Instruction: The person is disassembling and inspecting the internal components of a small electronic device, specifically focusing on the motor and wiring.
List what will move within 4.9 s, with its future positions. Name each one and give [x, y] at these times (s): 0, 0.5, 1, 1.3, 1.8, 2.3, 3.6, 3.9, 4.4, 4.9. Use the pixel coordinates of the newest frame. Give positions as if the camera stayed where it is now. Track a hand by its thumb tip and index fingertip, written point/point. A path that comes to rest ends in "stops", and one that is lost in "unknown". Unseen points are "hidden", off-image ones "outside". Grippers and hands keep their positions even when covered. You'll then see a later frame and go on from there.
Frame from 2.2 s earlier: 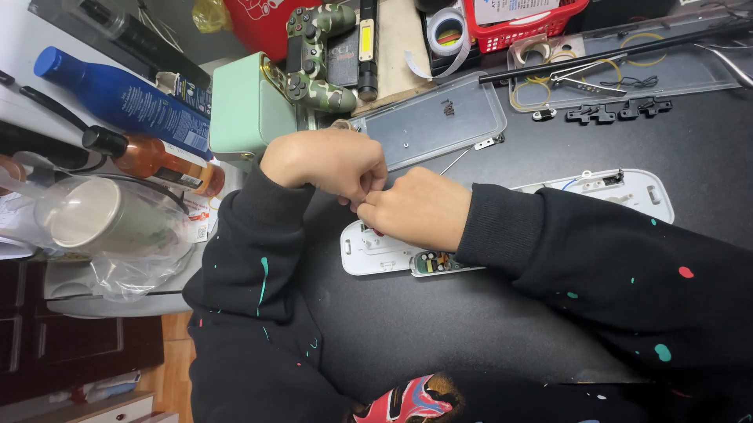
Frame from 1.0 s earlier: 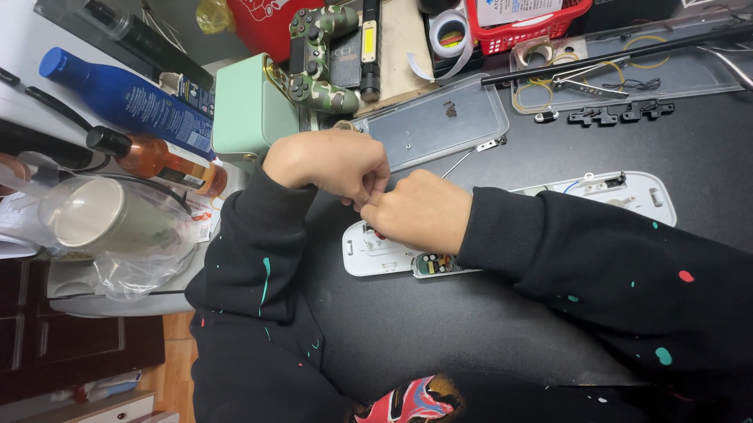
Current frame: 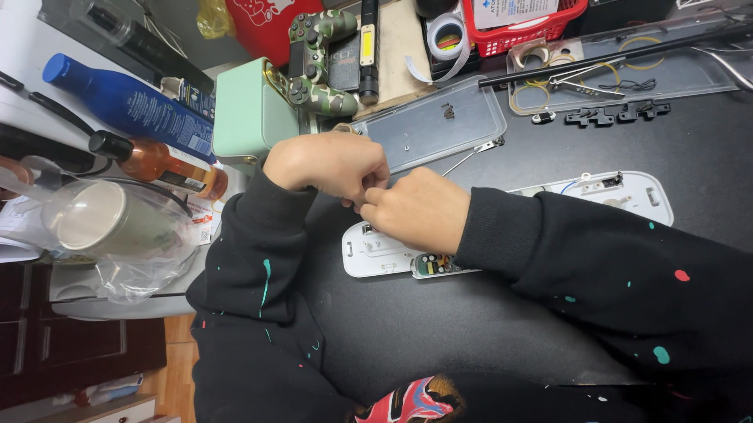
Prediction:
red and black screwdriver: hidden hidden hidden hidden hidden [430, 124] [447, 138] [450, 130] [446, 134] [443, 136]
left hand: [360, 211]/[366, 204] [361, 213]/[370, 205] [360, 211]/[373, 202] [359, 210]/[370, 203] [367, 213]/[366, 203] [419, 164]/[405, 140] [423, 155]/[425, 93] [382, 214]/[377, 190] [355, 237]/[356, 220] [355, 235]/[357, 221]
right hand: [386, 215]/[380, 210] [385, 218]/[378, 212] [385, 222]/[378, 212] [386, 221]/[380, 212] [388, 214]/[382, 200] [429, 118]/[440, 118] [427, 138]/[418, 125] [433, 126]/[437, 122] [431, 131]/[440, 126] [431, 133]/[442, 131]

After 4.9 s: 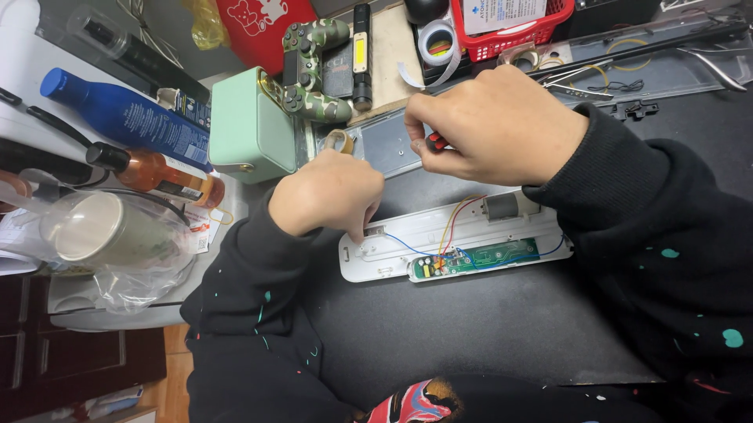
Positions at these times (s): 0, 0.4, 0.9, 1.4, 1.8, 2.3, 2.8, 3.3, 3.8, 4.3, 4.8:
red and black screwdriver: [435, 141] [436, 142] [434, 144] [441, 136] [445, 133] [445, 132] [445, 132] [447, 131] [451, 119] [460, 99] [473, 87]
small metal contact plate: [373, 231] [374, 231] [376, 232] [422, 190] [447, 181] [457, 170] [454, 167] stops
left hand: [352, 240]/[354, 227] [344, 229]/[350, 225] [351, 226]/[347, 226] [394, 199]/[402, 197] [421, 180]/[429, 183] [427, 169]/[437, 171] [431, 175]/[436, 173] [429, 168]/[429, 164] [427, 138]/[412, 137] [437, 113]/[427, 120] [440, 108]/[435, 114]
right hand: [423, 138]/[433, 136] [425, 139]/[434, 137] [426, 137]/[436, 134] [438, 132]/[446, 128] [441, 130]/[455, 127] [443, 131]/[457, 124] [446, 131]/[456, 126] [445, 131]/[458, 127] [442, 116]/[462, 112] [439, 112]/[450, 113] [436, 115]/[454, 111]

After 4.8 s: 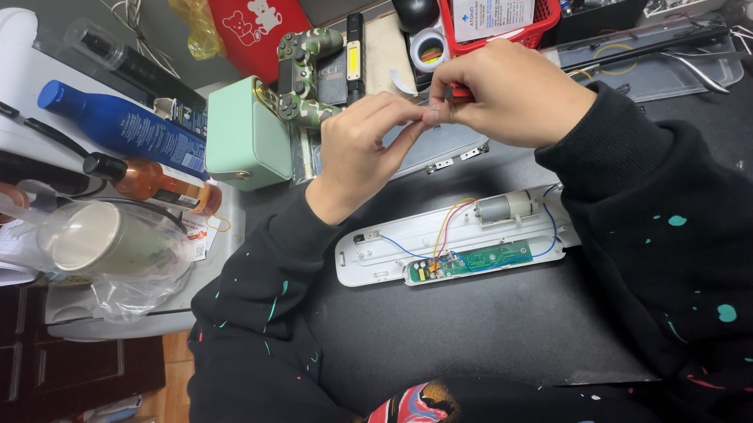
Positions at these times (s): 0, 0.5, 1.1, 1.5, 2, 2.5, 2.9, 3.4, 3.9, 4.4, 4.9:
red and black screwdriver: [460, 92] [460, 100] [453, 121] [453, 119] [447, 132] [436, 155] [435, 155] [435, 152] [434, 152] [441, 131] [441, 130]
left hand: [428, 113]/[424, 119] [430, 127]/[427, 137] [429, 142]/[419, 146] [430, 141]/[426, 139] [403, 137]/[408, 135] [396, 147]/[400, 142] [398, 145]/[401, 141] [400, 151]/[403, 147] [403, 160]/[407, 155] [422, 163]/[426, 160] [427, 171]/[430, 163]
right hand: [425, 119]/[443, 115] [436, 129]/[454, 123] [447, 137]/[455, 135] [447, 134]/[449, 126] [450, 146]/[453, 135] [442, 167]/[440, 149] [439, 168]/[437, 149] [437, 167]/[439, 150] [436, 165]/[437, 147] [438, 140]/[442, 129] [439, 134]/[441, 122]

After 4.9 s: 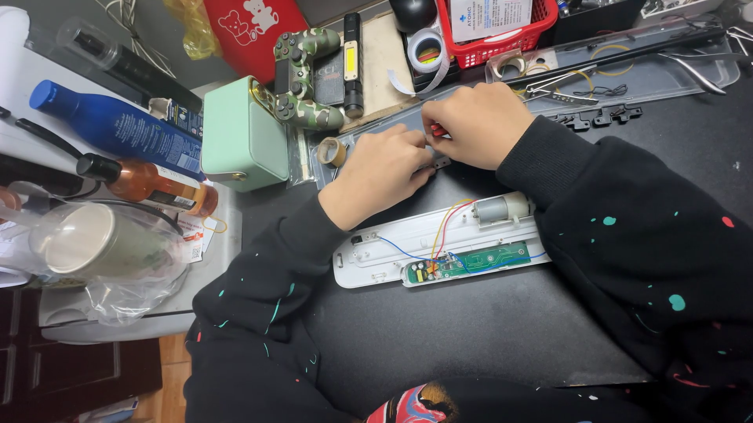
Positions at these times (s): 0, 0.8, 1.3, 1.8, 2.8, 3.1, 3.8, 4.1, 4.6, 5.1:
blue wire with white connector: [447, 257] [447, 257] [447, 257] [447, 257] [447, 257] [447, 257] [447, 257] [447, 257] [447, 257] [467, 260]
left hand: [424, 172]/[427, 164] [428, 177]/[418, 164] [428, 172]/[418, 165] [442, 183]/[438, 184] [447, 260]/[447, 255] [449, 250]/[440, 259] [451, 249]/[440, 257] [453, 252]/[458, 255] [450, 253]/[457, 255] [447, 251]/[454, 248]
right hand: [436, 135]/[438, 123] [435, 130]/[440, 123] [435, 132]/[440, 123] [434, 119]/[441, 115] [430, 121]/[440, 115] [430, 123]/[439, 116] [429, 124]/[438, 118] [435, 125]/[436, 120] [433, 127]/[435, 120] [438, 117]/[440, 113]

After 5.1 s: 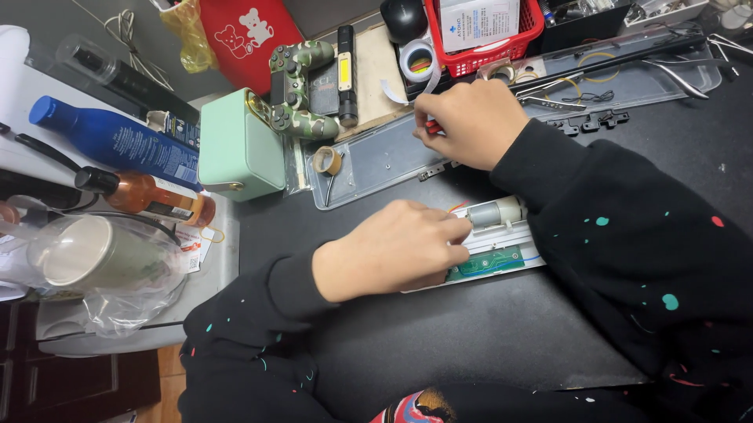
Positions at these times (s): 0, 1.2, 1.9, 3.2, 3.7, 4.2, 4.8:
red and black screwdriver: [433, 127] [484, 125] [498, 196] [507, 108] [512, 92] [512, 84] [472, 139]
blue wire with white connector: [461, 266] [421, 178] [461, 271] [435, 148] [445, 137] [422, 144] [388, 165]
left hand: [442, 256]/[448, 254] [414, 171]/[417, 185] [453, 267]/[458, 269] [448, 176]/[446, 134] [440, 170]/[440, 148] [428, 168]/[414, 160] [418, 151]/[419, 142]
right hand: [430, 125]/[432, 122] [431, 163]/[428, 160] [481, 241]/[483, 245] [467, 133]/[473, 125] [461, 111]/[477, 111] [450, 118]/[446, 120] [450, 141]/[437, 131]

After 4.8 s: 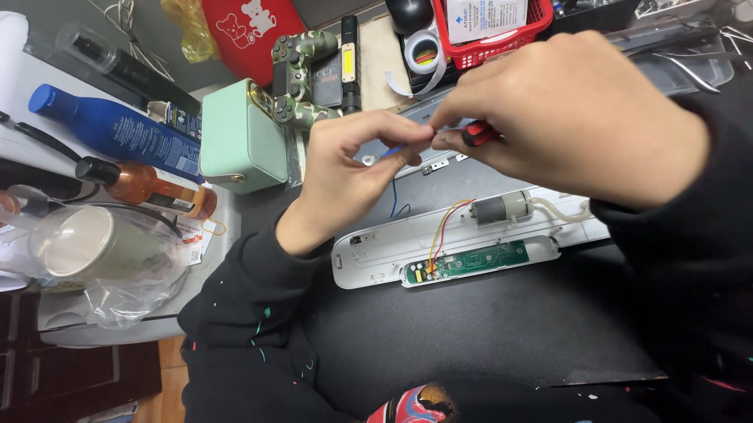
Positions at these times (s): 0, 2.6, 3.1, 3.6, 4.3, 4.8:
red and black screwdriver: [480, 133] hidden [562, 129] [527, 162] [506, 205] [517, 220]
blue wire with white connector: [394, 159] [422, 10] [422, 10] hidden hidden hidden
white device housing with motor and circuit board: [486, 234] [478, 229] [462, 223] [453, 221] [452, 226] [478, 231]
left hand: [425, 145]/[426, 136] [481, 233]/[499, 189] [461, 217]/[476, 185] [447, 214]/[456, 185] [474, 224]/[481, 201] [479, 224]/[495, 207]
right hand: [458, 135]/[444, 125] outside/[586, 6] [577, 109]/[573, 77] [534, 165]/[549, 128] [500, 216]/[501, 186] [510, 222]/[511, 203]

